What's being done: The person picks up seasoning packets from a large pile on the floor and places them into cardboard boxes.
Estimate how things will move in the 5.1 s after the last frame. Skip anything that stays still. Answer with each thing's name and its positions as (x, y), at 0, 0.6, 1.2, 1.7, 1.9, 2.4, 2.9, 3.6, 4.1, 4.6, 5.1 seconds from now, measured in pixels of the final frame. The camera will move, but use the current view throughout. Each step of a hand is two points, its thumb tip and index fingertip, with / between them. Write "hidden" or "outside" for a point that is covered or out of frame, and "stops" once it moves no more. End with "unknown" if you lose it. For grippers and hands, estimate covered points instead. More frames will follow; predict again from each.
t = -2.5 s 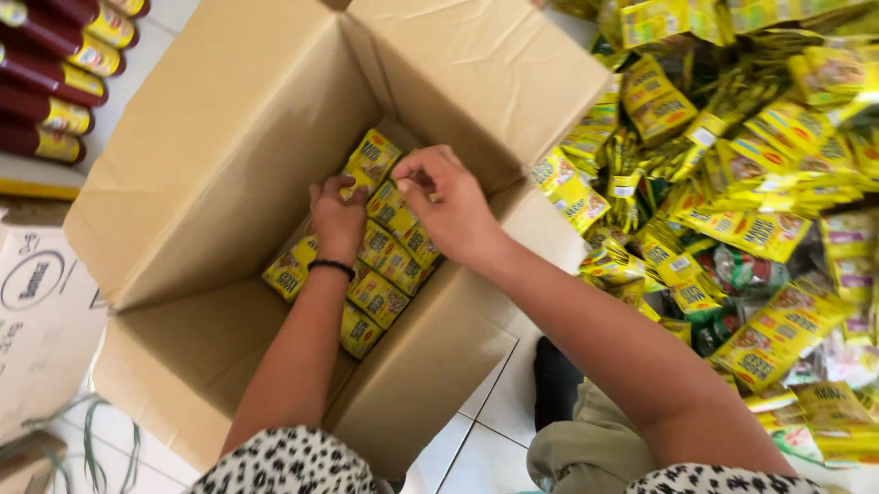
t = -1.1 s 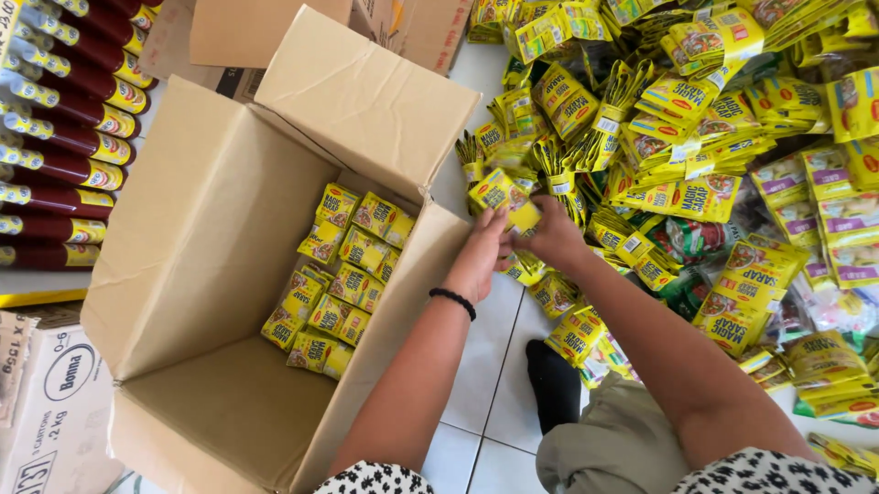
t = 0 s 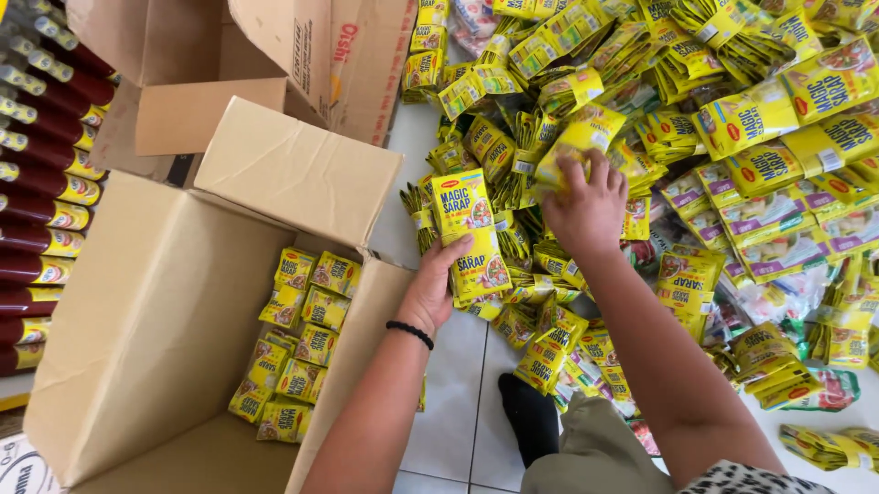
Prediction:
yellow seasoning packet bundle: (468, 233) (478, 253) outside outside outside outside (242, 399) (236, 400) (203, 439) stops
yellow seasoning packet bundle: (580, 145) (547, 208) (531, 237) (320, 429) (203, 465) (239, 384) (313, 320) (266, 354) stops
left hand: (471, 241)/(475, 224) (476, 259)/(486, 246) (369, 443)/(374, 368) outside/(188, 483) outside (242, 407)/(228, 409) (316, 355)/(300, 352) (337, 373)/(333, 357) (302, 325)/(285, 310) (311, 328)/(282, 314) (274, 446)/(280, 444)
right hand: (548, 195)/(563, 157) (528, 222)/(579, 176) (529, 249)/(540, 202) (286, 454)/(285, 402) outside/(159, 445) (224, 399)/(219, 362) (331, 322)/(327, 301) (212, 413)/(211, 414) (203, 428)/(197, 428) (204, 419)/(201, 416) (242, 392)/(253, 386)

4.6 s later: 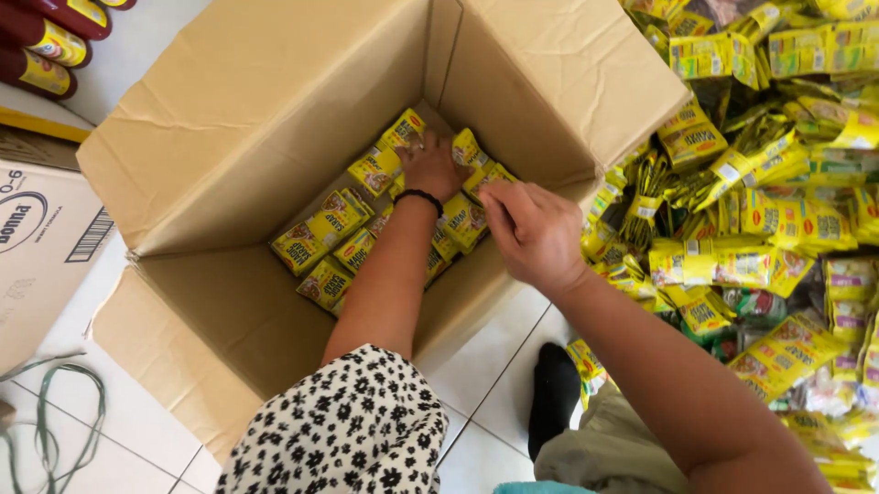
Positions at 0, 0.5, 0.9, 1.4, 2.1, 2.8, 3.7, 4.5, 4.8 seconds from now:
yellow seasoning packet bundle: (780, 357) (780, 357) (780, 357) (780, 357) (780, 357) (749, 388) (713, 383) (666, 281) (407, 168)
yellow seasoning packet bundle: (792, 427) (792, 427) (792, 427) (792, 427) (792, 427) (792, 427) (800, 455) (818, 317) (542, 153)
left hand: (473, 170)/(445, 139) (465, 261)/(458, 261) (494, 311)/(468, 296) (528, 315)/(515, 261) (819, 448)/(814, 432) outside/(877, 436) (838, 435)/(825, 393) (761, 407)/(725, 299) (426, 264)/(386, 163)
right hand: (487, 195)/(491, 191) (493, 191)/(503, 191) (460, 212)/(469, 189) (560, 273)/(562, 257) outside outside (835, 476)/(815, 451) (818, 413)/(870, 319) (506, 244)/(537, 146)

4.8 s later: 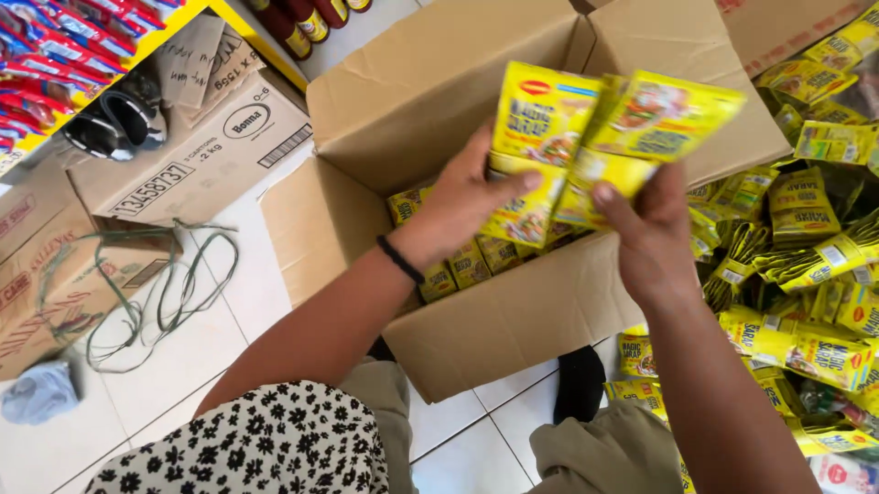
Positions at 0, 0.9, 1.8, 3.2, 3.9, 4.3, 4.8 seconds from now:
yellow seasoning packet bundle: (538, 151) (496, 146) stops
yellow seasoning packet bundle: (643, 144) (550, 138) (524, 149) (439, 180) (416, 186) stops
yellow seasoning packet bundle: (797, 346) (797, 346) (797, 346) (797, 346) (797, 346) (797, 346) (771, 329)
left hand: (538, 179)/(532, 120) (482, 154)/(455, 128) (499, 154)/(497, 133) (418, 188)/(399, 176) (519, 150)/(520, 164) (729, 280)/(721, 276) (788, 326)/(777, 312)
right hand: (596, 188)/(637, 128) (526, 145)/(549, 120) (505, 158)/(518, 132) (501, 156)/(512, 136) (556, 151)/(563, 139) (740, 274)/(760, 269) (773, 347)/(814, 363)

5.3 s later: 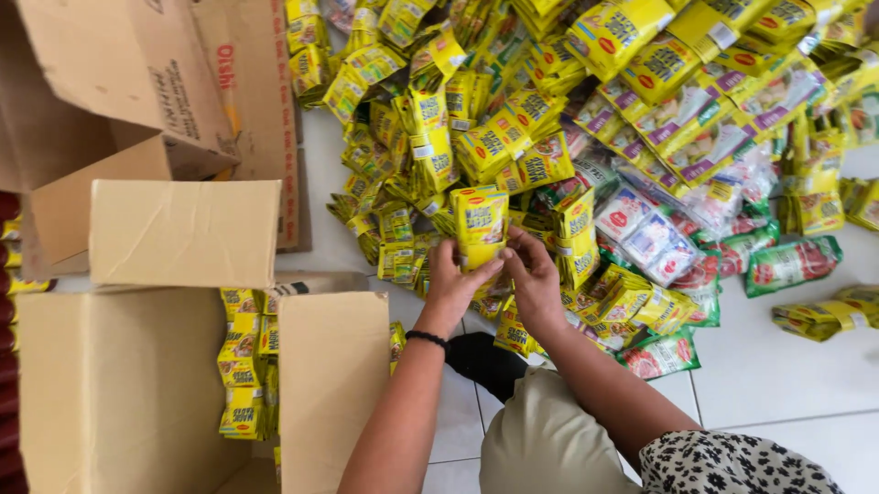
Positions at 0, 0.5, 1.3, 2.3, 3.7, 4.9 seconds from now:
yellow seasoning packet bundle: (479, 226) (516, 279) (382, 371) (261, 429) (278, 444) outside
yellow seasoning packet bundle: (577, 240) (579, 222) (474, 294) (221, 339) (264, 414) (264, 414)
left hand: (495, 259)/(474, 241) (515, 292)/(503, 273) (328, 452)/(340, 395) (244, 458)/(236, 453) (262, 461)/(253, 470) (470, 345)/(466, 341)
right hand: (509, 253)/(513, 233) (554, 258)/(599, 218) (433, 360)/(408, 330) outside/(57, 452) outside (518, 260)/(550, 236)

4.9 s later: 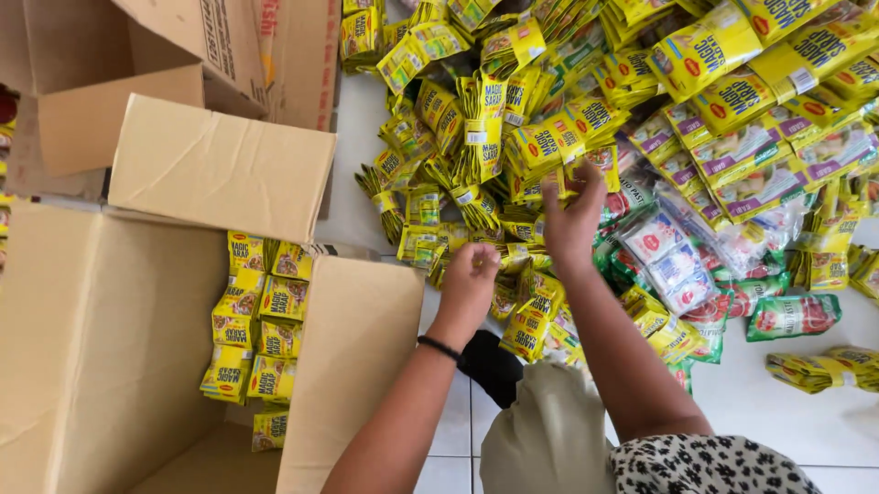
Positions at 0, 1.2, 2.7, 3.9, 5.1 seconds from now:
yellow seasoning packet bundle: (563, 137) (493, 232) outside (255, 478) outside
yellow seasoning packet bundle: (584, 173) (580, 163) (173, 451) (169, 472) outside
left hand: (495, 255)/(491, 254) (482, 199)/(480, 189) outside (251, 466)/(253, 461) (263, 474)/(217, 481)
right hand: (545, 186)/(576, 163) (546, 209)/(547, 171) outside/(161, 416) (184, 482)/(152, 446) outside/(161, 481)

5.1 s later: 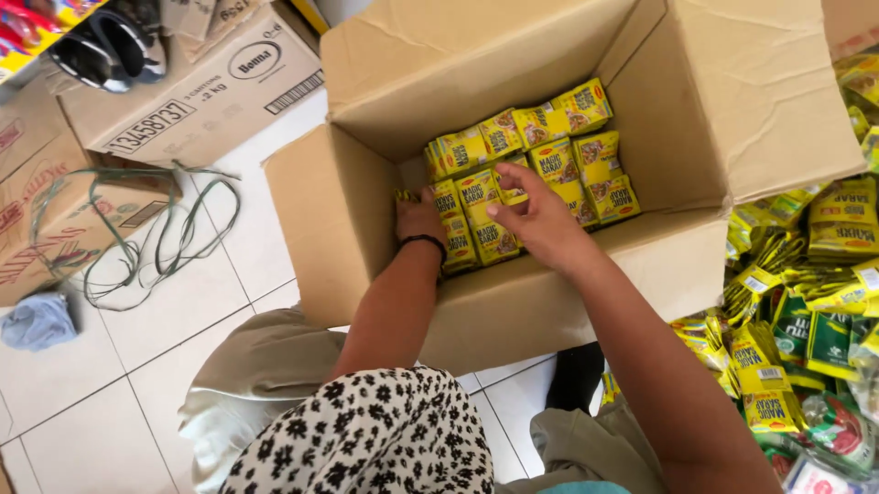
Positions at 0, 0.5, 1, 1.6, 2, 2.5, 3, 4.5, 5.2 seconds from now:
yellow seasoning packet bundle: (415, 209) (412, 218) (408, 238) (402, 261) stops
yellow seasoning packet bundle: outside outside outside outside outside outside (822, 363) (530, 205) (577, 217)
yellow seasoning packet bundle: hidden hidden (772, 412) (772, 412) (772, 412) (772, 412) (745, 396) (679, 171) (650, 193)
left hand: (446, 227)/(422, 193) (435, 231)/(415, 189) (547, 206)/(549, 207) outside outside outside outside/(859, 376) (502, 237)/(514, 201) (577, 250)/(562, 239)
right hand: (491, 209)/(499, 166) (484, 214)/(493, 172) (592, 173)/(585, 170) outside outside outside (850, 441)/outside (621, 242)/(697, 186) (603, 241)/(671, 196)

